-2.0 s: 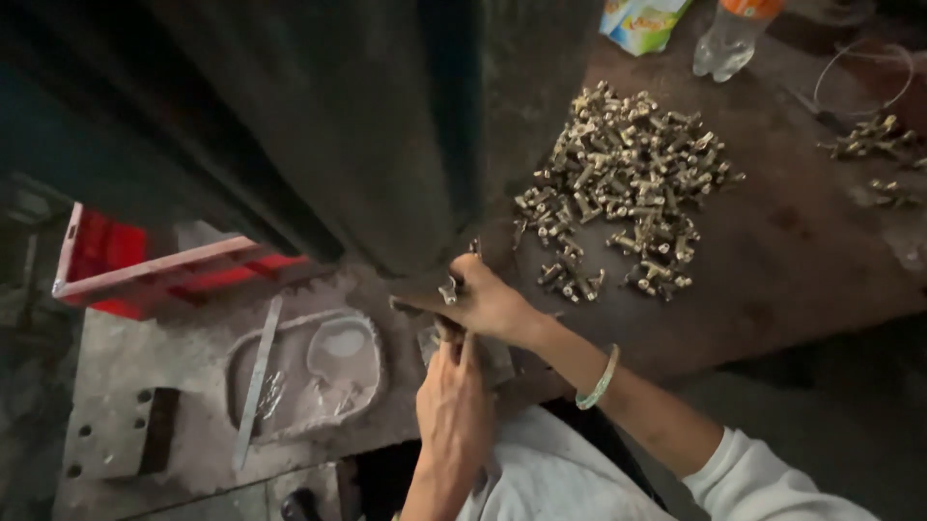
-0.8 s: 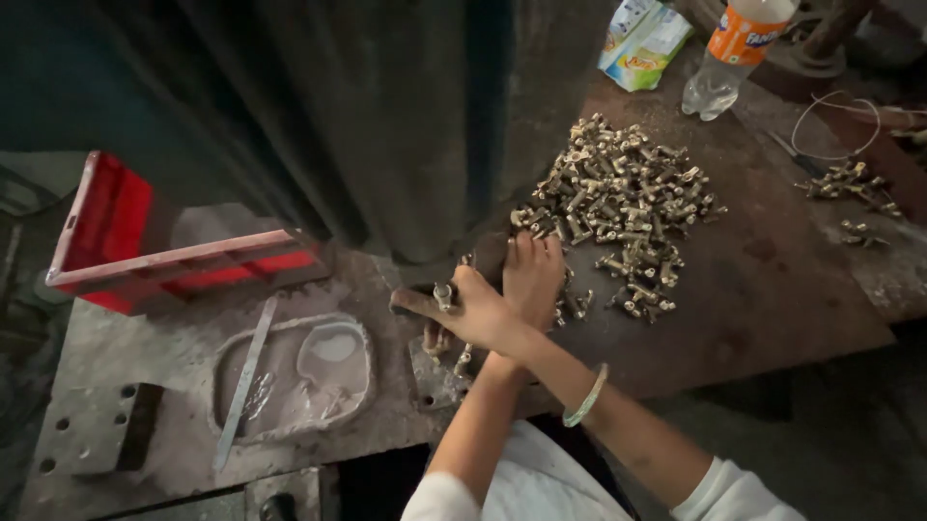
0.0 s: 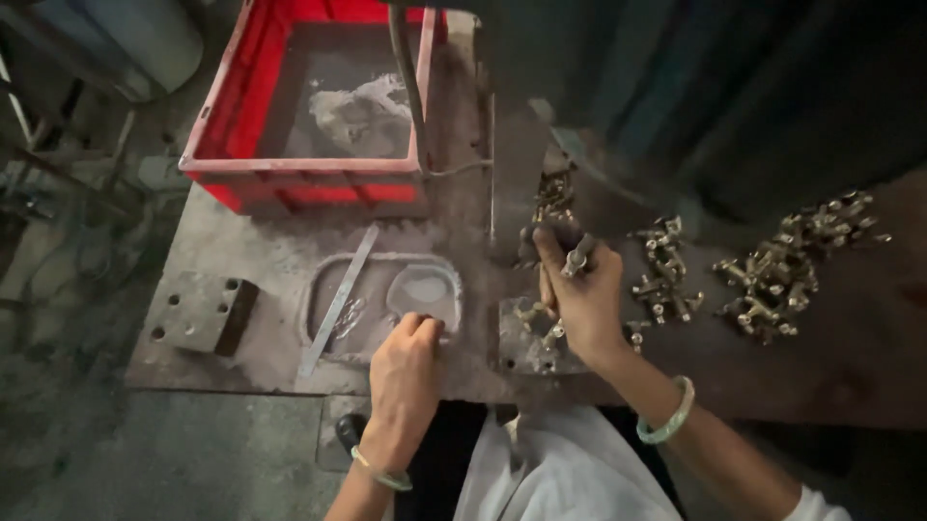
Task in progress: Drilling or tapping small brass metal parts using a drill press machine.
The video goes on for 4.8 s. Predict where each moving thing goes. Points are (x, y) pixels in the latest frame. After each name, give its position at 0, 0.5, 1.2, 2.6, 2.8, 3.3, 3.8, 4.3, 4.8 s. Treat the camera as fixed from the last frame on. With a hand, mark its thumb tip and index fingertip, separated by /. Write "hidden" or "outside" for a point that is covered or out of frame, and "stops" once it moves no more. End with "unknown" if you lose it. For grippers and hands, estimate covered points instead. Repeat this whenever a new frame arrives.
dark metal holding tool: (561, 240) (561, 240) (560, 242) (555, 270) (573, 291) (575, 311) (592, 275) (578, 274) (604, 270)
brass valve body: (577, 259) (575, 256) (577, 256) (570, 280) (573, 296) hidden hidden hidden hidden
brass valve body: (553, 336) (553, 336) (553, 336) (553, 336) (553, 336) (561, 302) (570, 262) (556, 263) (562, 273)
small brass pin: hidden (489, 345) (525, 332) hidden (529, 315) hidden hidden hidden hidden
left hand: (429, 344)/(439, 327) (480, 359)/(480, 351) (535, 337)/(528, 316) (546, 304)/(547, 274) (527, 312)/(528, 279) (448, 297)/(443, 252) (574, 283)/(554, 245) (627, 342)/(609, 317) (617, 389)/(623, 379)
right hand: (537, 238)/(530, 251) (535, 236)/(536, 253) (535, 243)/(536, 254) (540, 282)/(534, 265) (562, 314)/(571, 302) (593, 353)/(581, 345) (578, 291)/(565, 275) (562, 270)/(579, 267) (574, 286)/(555, 274)

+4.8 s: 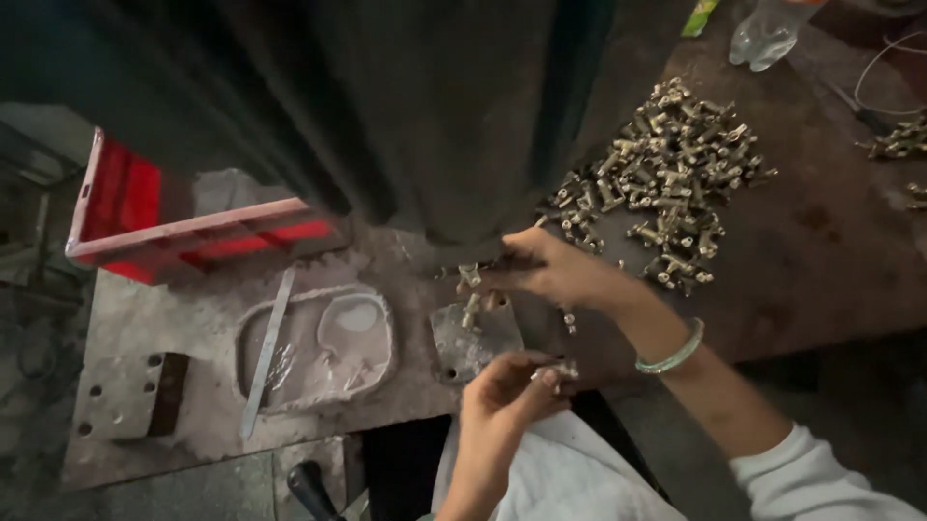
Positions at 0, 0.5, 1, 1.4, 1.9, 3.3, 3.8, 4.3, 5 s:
dark metal holding tool: (507, 265) (501, 262) (483, 273) (488, 254) (493, 256) (497, 251) (506, 257) (497, 276) (497, 267)
brass valve body: (469, 276) (470, 271) (455, 277) (459, 258) (460, 261) (466, 262) (473, 259) (463, 278) (463, 273)
brass valve body: (558, 375) (490, 352) (482, 346) stops
small brass pin: hidden hidden hidden hidden hidden (528, 300) hidden hidden (454, 379)
left hand: (545, 375)/(551, 364) (493, 364)/(486, 346) (544, 240)/(536, 232) (532, 253)/(539, 230) (562, 325)/(558, 298) (495, 371)/(473, 318) (549, 372)/(555, 341) (359, 382)/(365, 367) (461, 396)/(455, 383)
right hand: (482, 287)/(464, 279) (486, 284)/(466, 277) (462, 294)/(462, 280) (469, 279)/(468, 259) (477, 280)/(466, 268) (483, 278)/(464, 269) (488, 278)/(473, 269) (479, 290)/(467, 276) (479, 284)/(466, 275)

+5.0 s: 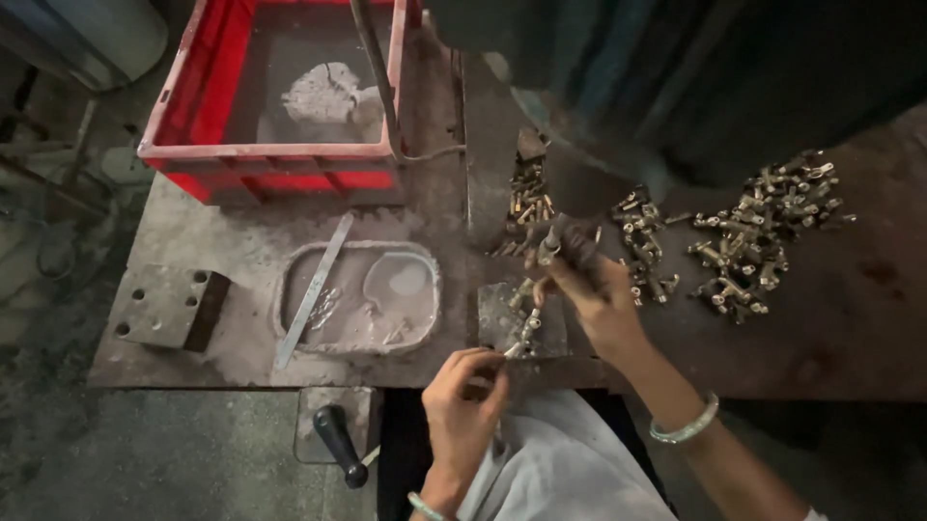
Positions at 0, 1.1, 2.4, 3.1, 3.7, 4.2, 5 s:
dark metal holding tool: (575, 247) (579, 254) (588, 359) (579, 251) (563, 272) (564, 266) (582, 246)
brass valve body: (532, 327) (532, 327) (532, 327) (559, 236) (537, 263) (531, 262) (549, 244)
brass valve body: hidden hidden hidden hidden hidden (627, 329) (544, 329)
small brass pin: (513, 350) (505, 312) hidden hidden hidden hidden hidden
left hand: (503, 370)/(499, 356) (505, 325)/(498, 304) (455, 365)/(459, 350) (545, 263)/(508, 220) (634, 278)/(630, 254) (601, 320)/(608, 316) (545, 363)/(563, 322)
right hand: (553, 261)/(539, 250) (557, 264)/(542, 255) (579, 383)/(582, 370) (558, 269)/(547, 263) (539, 267)/(552, 255) (540, 270)/(531, 264) (555, 266)/(535, 256)

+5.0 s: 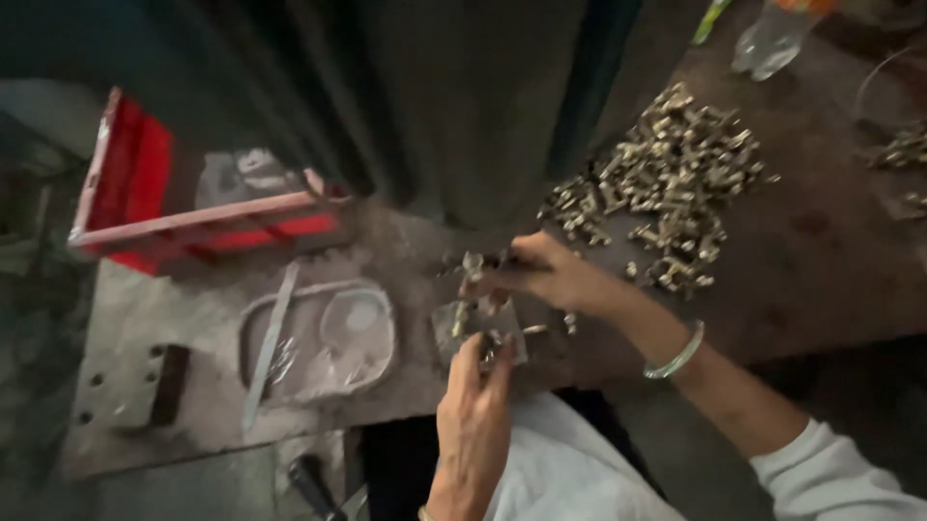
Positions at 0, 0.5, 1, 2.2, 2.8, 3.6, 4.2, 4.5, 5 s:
dark metal holding tool: (507, 265) (495, 269) (503, 267) (499, 268) (503, 266) (505, 271) (506, 294) (513, 325) (500, 321)
brass valve body: (472, 269) (470, 270) (477, 269) (480, 263) (482, 262) (481, 269) (476, 290) (491, 319) hidden
brass valve body: (490, 349) (472, 353) (472, 353) (472, 353) (472, 353) (472, 353) (472, 353) (472, 353) (475, 310)
small brass pin: (535, 329) hidden hidden (406, 361) (446, 378) (443, 366) hidden hidden hidden
left hand: (495, 382)/(503, 339) (558, 378)/(560, 353) (523, 335)/(536, 313) (398, 382)/(400, 371) (470, 369)/(457, 359) (450, 378)/(435, 349) (459, 339)/(463, 301) (468, 359)/(462, 331) (410, 357)/(403, 321)
right hand: (485, 288)/(466, 281) (481, 285)/(470, 273) (481, 283)/(468, 272) (479, 288)/(467, 281) (484, 283)/(471, 277) (486, 287)/(472, 278) (503, 318)/(491, 298) (526, 354)/(518, 343) (526, 351)/(511, 332)

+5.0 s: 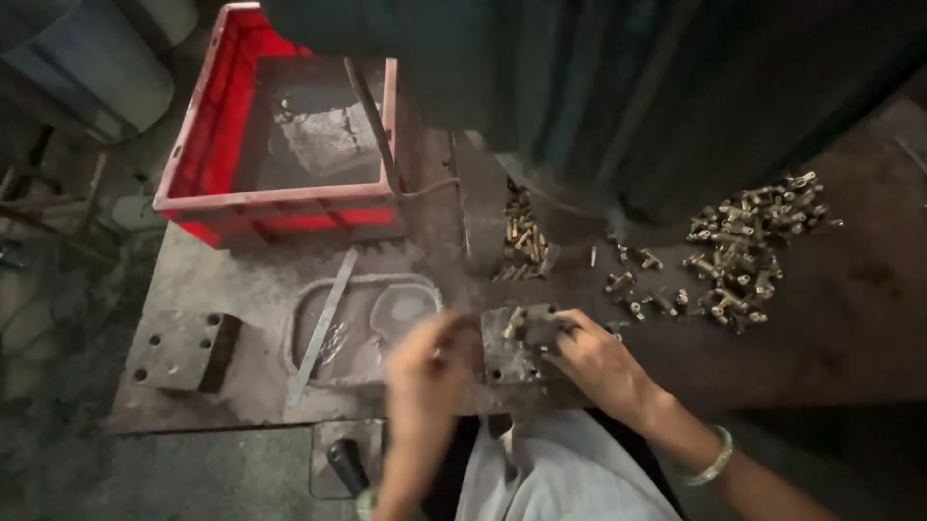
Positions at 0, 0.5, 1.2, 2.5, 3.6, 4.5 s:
dark metal holding tool: (543, 326) (566, 285) (562, 293) (565, 282) (562, 273) (562, 271)
brass valve body: (539, 309) (547, 267) (539, 283) (544, 276) (537, 270) (537, 272)
small brass pin: hidden hidden hidden (400, 375) (526, 365) (503, 338)
left hand: (461, 348)/(459, 312) (527, 289)/(518, 260) (606, 341)/(605, 325) (417, 357)/(421, 346) (529, 383)/(522, 371) (506, 350)/(499, 335)
right hand: (567, 358)/(554, 338) (546, 300)/(536, 292) (544, 298)/(534, 291) (544, 291)/(530, 285) stops

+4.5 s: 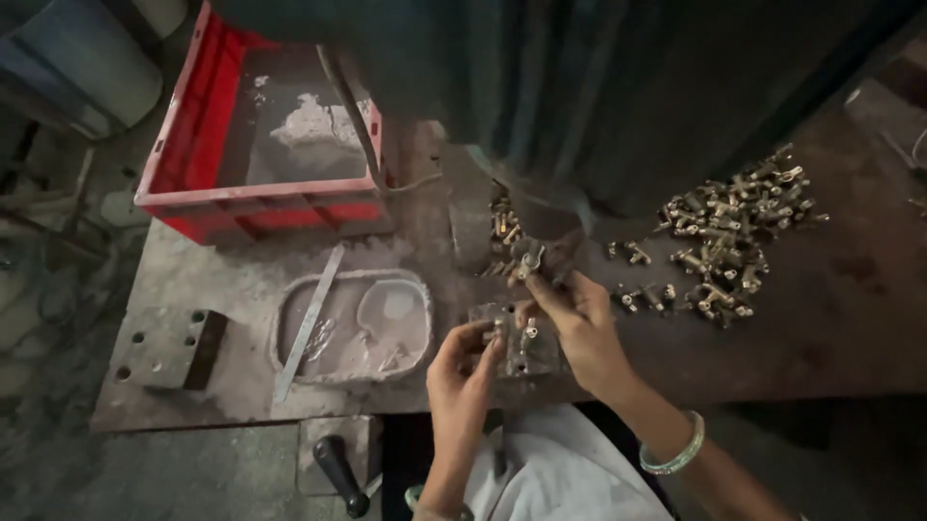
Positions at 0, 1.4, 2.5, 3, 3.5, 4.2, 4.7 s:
dark metal holding tool: (555, 265) (554, 371) (563, 290) (555, 299) (561, 274) (553, 266) (560, 275)
brass valve body: (529, 336) (529, 336) (529, 278) (520, 289) (525, 275) (526, 267) (535, 268)
brass valve body: hidden hidden hidden hidden (571, 395) (540, 363) (521, 344)
left hand: (498, 344)/(492, 328) (518, 365)/(514, 347) (520, 340)/(506, 317) (643, 278)/(651, 261) (574, 399)/(577, 381) (539, 357)/(537, 323) (497, 401)/(514, 376)
right hand: (534, 280)/(521, 279) (561, 394)/(567, 377) (541, 298)/(527, 293) (529, 297)/(514, 289) (537, 291)/(519, 281) (536, 291)/(516, 274) (537, 288)/(525, 278)

